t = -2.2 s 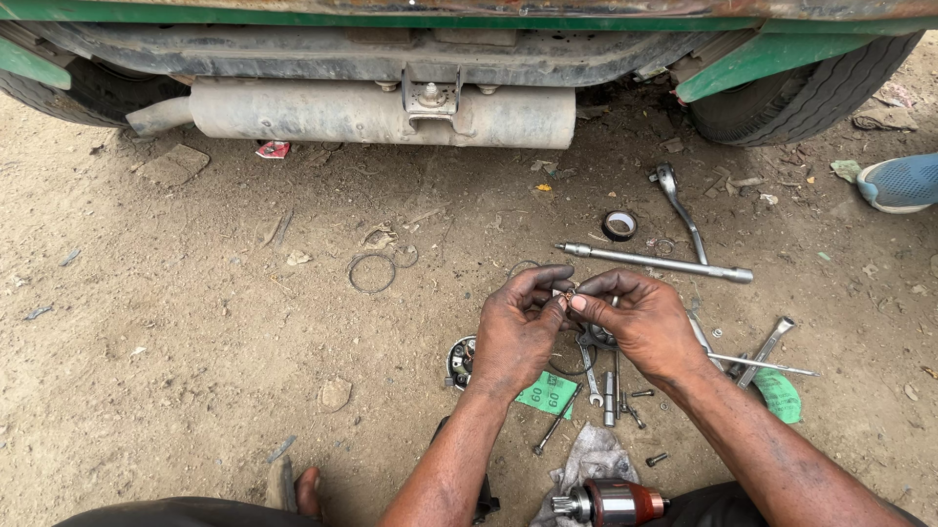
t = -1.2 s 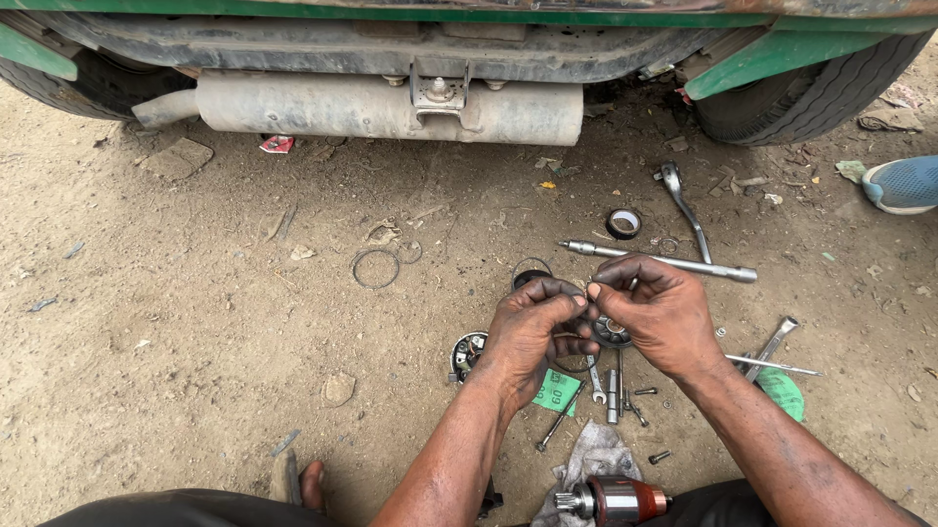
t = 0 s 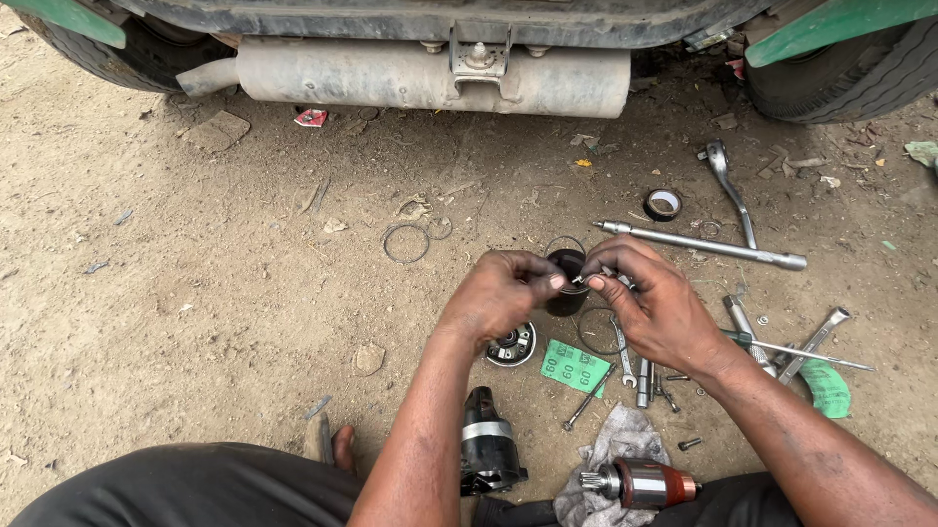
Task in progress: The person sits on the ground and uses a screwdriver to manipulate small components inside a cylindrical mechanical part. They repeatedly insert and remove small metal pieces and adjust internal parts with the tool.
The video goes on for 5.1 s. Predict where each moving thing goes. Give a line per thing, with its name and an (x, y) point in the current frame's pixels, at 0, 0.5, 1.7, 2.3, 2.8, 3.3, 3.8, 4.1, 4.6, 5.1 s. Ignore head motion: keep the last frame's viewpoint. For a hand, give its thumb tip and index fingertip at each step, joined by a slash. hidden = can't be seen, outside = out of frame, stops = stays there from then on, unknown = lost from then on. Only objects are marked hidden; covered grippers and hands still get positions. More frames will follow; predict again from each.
round motor end cap with brush holder: (510, 343) (518, 329) (584, 253) (585, 265) (590, 268) (595, 275) (586, 274) (583, 272) (565, 283) (569, 298)
small carbon brush with wire and screw: (576, 280) (601, 289) (634, 255) (622, 270) (603, 275) (604, 275) (606, 275) (603, 271) hidden hidden
left hand: (560, 287)/(555, 281) (508, 369)/(514, 291) (563, 263)/(554, 225) (548, 250)/(552, 247) (568, 268)/(580, 234) (588, 270)/(589, 233) (595, 270)/(591, 234) (591, 269)/(589, 233) (590, 289)/(583, 256) (561, 286)/(562, 267)
right hand: (592, 288)/(588, 277) (614, 289)/(601, 294) (646, 262)/(636, 258) (635, 276)/(626, 266) (615, 287)/(610, 273) (613, 278)/(619, 262) (610, 273)/(616, 257) (602, 282)/(606, 260) (629, 307)/(589, 272) (638, 305)/(612, 276)

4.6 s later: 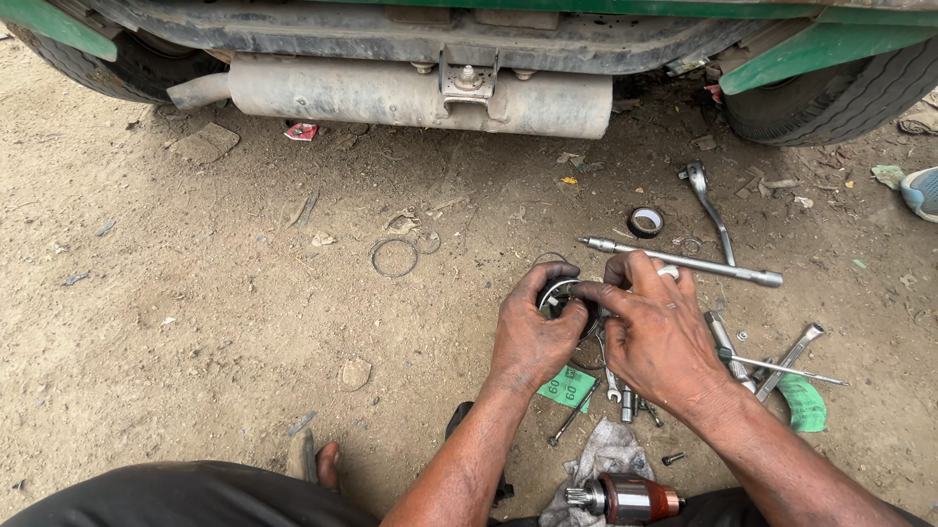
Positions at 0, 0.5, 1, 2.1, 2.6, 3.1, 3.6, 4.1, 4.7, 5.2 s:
round motor end cap with brush holder: (560, 299) (560, 314) (563, 322) (582, 334) (575, 331) (582, 337) (579, 337) (571, 327) (580, 338) (575, 339)
green-handled screwdriver: (747, 360) (747, 360) (752, 257) (677, 254) (695, 255) (695, 253) (693, 248) (678, 252) (700, 261) (698, 262)
left hand: (581, 304)/(574, 271) (552, 300)/(553, 282) (559, 306)/(570, 296) (576, 322)/(582, 304) (569, 316)/(572, 305) (575, 321)/(577, 313) (570, 319)/(580, 309) (563, 311)/(571, 302) (568, 313)/(576, 312) (564, 314)/(570, 311)
right hand: (620, 322)/(580, 287) (627, 319)/(601, 290) (762, 280)/(763, 280) (679, 246)/(730, 174) (635, 263)/(693, 183) (647, 235)/(677, 162) (674, 221)/(683, 155) (676, 225)/(690, 169) (666, 239)/(674, 177) (660, 232)/(685, 165)

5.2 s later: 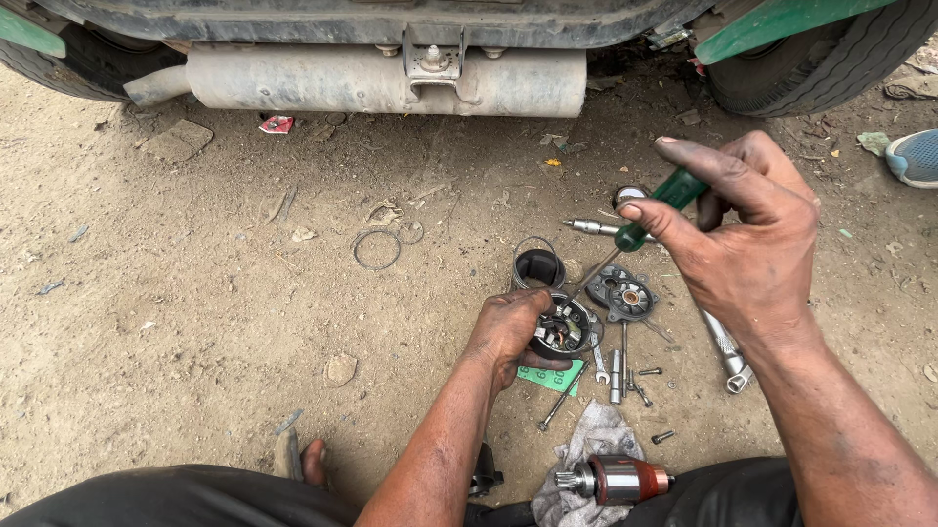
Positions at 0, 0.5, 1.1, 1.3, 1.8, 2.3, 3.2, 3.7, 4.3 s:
round motor end cap with brush holder: (560, 326) (560, 327) (559, 326) (561, 327) (555, 319) (545, 304) (538, 291) stops
green-handled screwdriver: (623, 244) (616, 244) (612, 245) (618, 252) (605, 245) (595, 263) (576, 266) (577, 262) (568, 259)
left hand: (547, 301)/(555, 298) (548, 301)/(556, 298) (545, 301)/(556, 299) (547, 301)/(559, 302) (542, 295)/(551, 295) (531, 284)/(546, 264) (523, 278)/(531, 257) (527, 274)/(533, 259) (532, 273)/(540, 258)
right hand: (633, 213)/(657, 142) (641, 219)/(642, 150) (628, 229)/(640, 155) (629, 221)/(645, 145) (621, 236)/(631, 158) (634, 284)/(631, 208) (591, 297)/(603, 231) (605, 287)/(606, 207) (608, 278)/(601, 213)

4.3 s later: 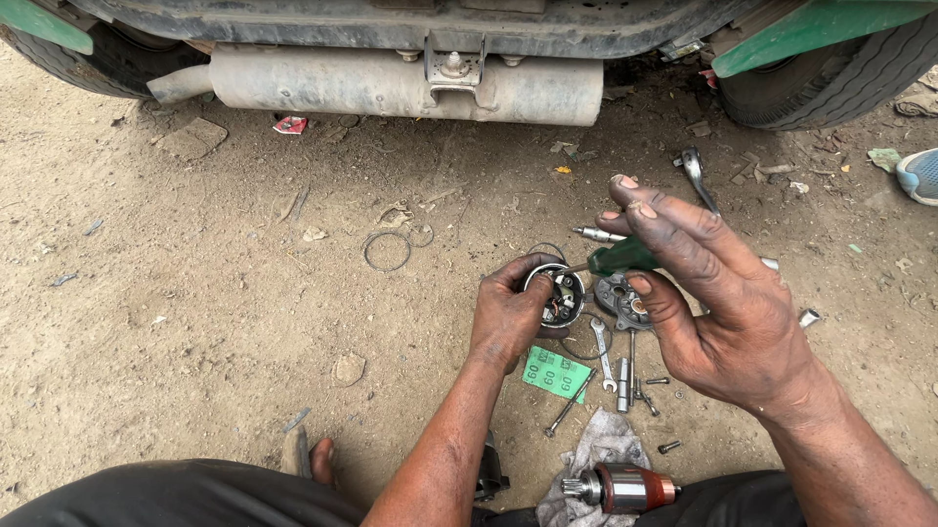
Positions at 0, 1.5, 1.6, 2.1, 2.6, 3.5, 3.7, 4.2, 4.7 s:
round motor end cap with brush holder: (555, 296) (464, 235) (467, 236) (468, 238) (476, 254) (478, 282) (475, 288) (483, 296) (484, 298)
green-handled screwdriver: (594, 263) (559, 284) (554, 291) (555, 293) (539, 300) (553, 312) (542, 326) (538, 347) (533, 350)
left hand: (547, 277)/(555, 261) (466, 232)/(474, 213) (467, 231)/(475, 211) (474, 237)/(467, 202) (483, 248)/(494, 233) (483, 286)/(483, 259) (494, 314)/(483, 278) (489, 321)/(485, 293) (486, 322)/(490, 295)
right hand: (631, 284)/(630, 219) (603, 315)/(588, 302) (591, 327)/(589, 300) (574, 329)/(580, 295) (571, 353)/(553, 309) (581, 343)/(575, 307) (570, 364)/(557, 331) (561, 385)/(547, 343) (551, 385)/(539, 352)

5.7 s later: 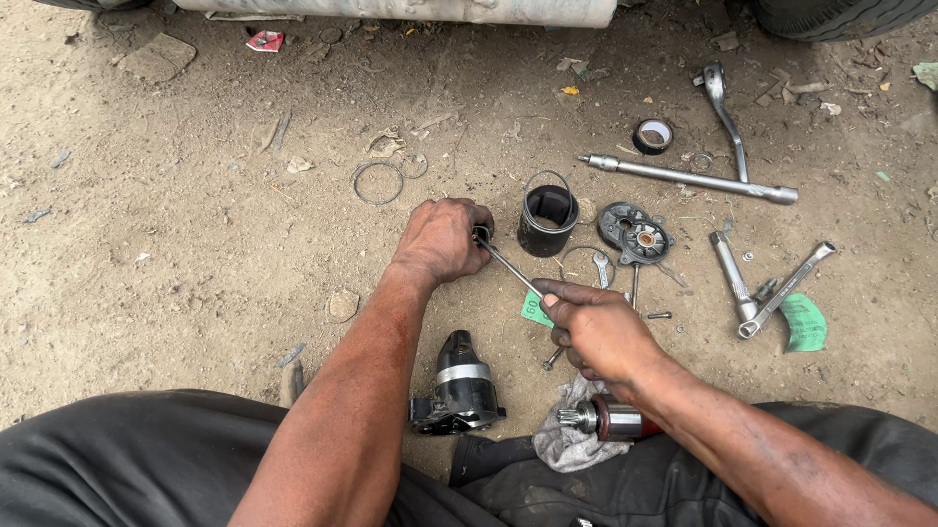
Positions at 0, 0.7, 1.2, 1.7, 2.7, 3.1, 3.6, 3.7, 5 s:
round motor end cap with brush holder: (481, 233) (566, 260) (540, 216) (464, 200) (471, 208) (472, 214) (473, 226) stops
green-handled screwdriver: (533, 290) (595, 206) (583, 197) (553, 236) (549, 234) (542, 237) (538, 264) (544, 265) (534, 259)
left hand: (481, 260)/(487, 234) (588, 285)/(558, 148) (517, 201)/(524, 183) (461, 190)/(455, 163) (469, 197)/(477, 168) (468, 203)/(480, 181) (474, 215)/(485, 196) stops
right hand: (552, 305)/(542, 296) (581, 239)/(587, 223) (575, 235)/(584, 189) (571, 274)/(573, 235) (576, 268)/(566, 238) (566, 276)/(558, 242) (555, 290)/(555, 272) (559, 300)/(574, 270) (554, 304)/(547, 266)

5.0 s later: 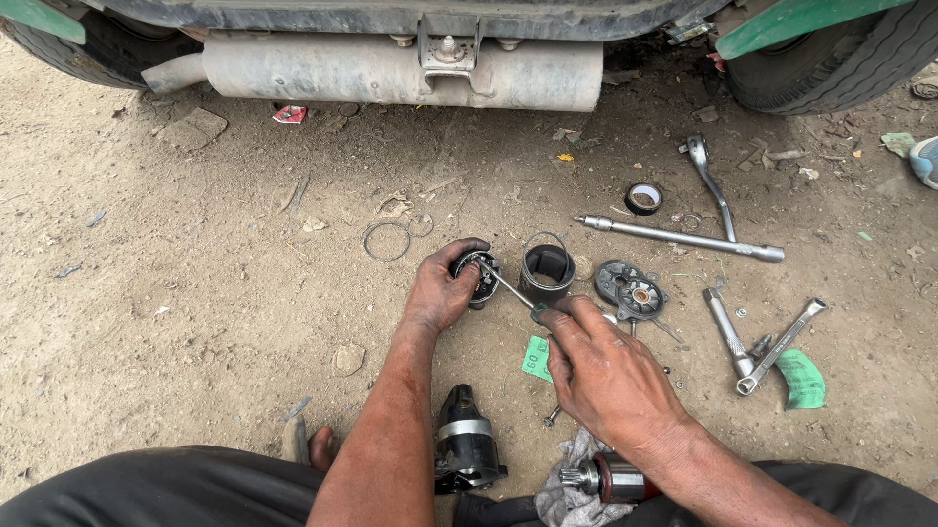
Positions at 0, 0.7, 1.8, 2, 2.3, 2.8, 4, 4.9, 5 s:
round motor end cap with brush holder: (475, 275) (483, 278) (486, 279) (486, 281) (491, 280) (495, 280) (497, 276) (506, 274) (504, 273)
green-handled screwdriver: (533, 307) (542, 304) (538, 303) (540, 310) (558, 316) (544, 328) (562, 331) (550, 323) (548, 322)
left hand: (481, 266)/(488, 248) (485, 269)/(494, 253) (484, 269)/(496, 254) (485, 270)/(498, 258) (492, 273)/(503, 260) (500, 278)/(508, 264) (498, 280)/(513, 267) (518, 298)/(518, 266) (519, 301)/(518, 267)
right hand: (554, 352)/(546, 314) (590, 354)/(559, 310) (554, 342)/(554, 306) (560, 351)/(558, 317) (581, 335)/(571, 329) (563, 376)/(550, 330) (576, 338)/(564, 328) (566, 365)/(556, 326) (564, 363)/(556, 324)

